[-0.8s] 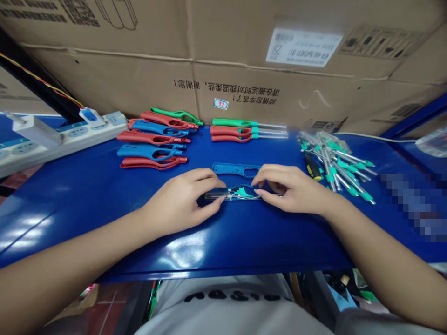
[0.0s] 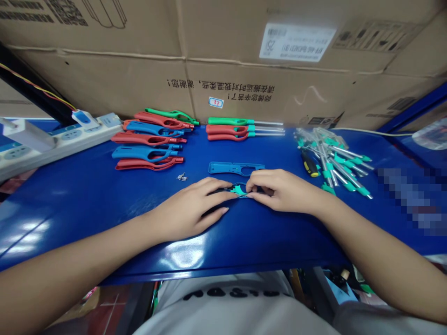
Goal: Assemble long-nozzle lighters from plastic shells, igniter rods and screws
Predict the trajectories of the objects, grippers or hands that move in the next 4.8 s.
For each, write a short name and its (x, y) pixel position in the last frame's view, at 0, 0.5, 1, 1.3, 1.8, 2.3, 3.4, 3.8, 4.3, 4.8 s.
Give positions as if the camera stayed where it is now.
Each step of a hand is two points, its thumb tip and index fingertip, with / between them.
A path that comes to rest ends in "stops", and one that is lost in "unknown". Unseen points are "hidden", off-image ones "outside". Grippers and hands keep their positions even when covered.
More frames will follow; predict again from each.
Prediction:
blue lighter shell cover half: (235, 168) (235, 168) (235, 168) (235, 168) (235, 168) (235, 168) (245, 166) (239, 177) (235, 186) (232, 188)
left hand: (226, 210)/(241, 198) (227, 209)/(241, 196) (225, 209)/(241, 198) (225, 209)/(241, 199) (218, 204)/(241, 199) (218, 202)/(241, 198) (216, 182)/(232, 164) (218, 191)/(229, 174) (220, 197)/(230, 182) (218, 197)/(228, 184)
right hand: (250, 196)/(249, 197) (250, 196)/(249, 198) (250, 197)/(249, 199) (250, 196)/(248, 198) (251, 195)/(243, 194) (255, 177)/(250, 174) (257, 163)/(259, 166) (251, 172)/(245, 165) (249, 194)/(245, 180) (245, 196)/(243, 183)

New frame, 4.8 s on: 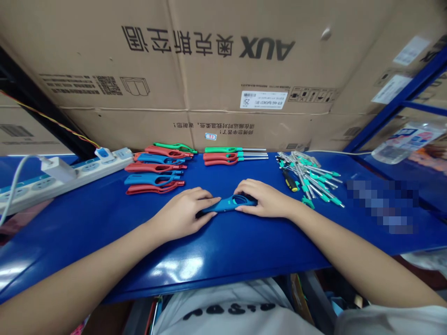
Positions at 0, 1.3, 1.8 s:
blue lighter shell with igniter mechanism: (226, 208) (226, 198) (223, 204)
blue lighter shell cover half: (226, 204) (225, 194) (222, 201)
left hand: (215, 212)/(222, 201) (215, 202)/(220, 193) (221, 213)/(220, 204)
right hand: (237, 210)/(235, 199) (237, 198)/(235, 194) (242, 201)/(230, 197)

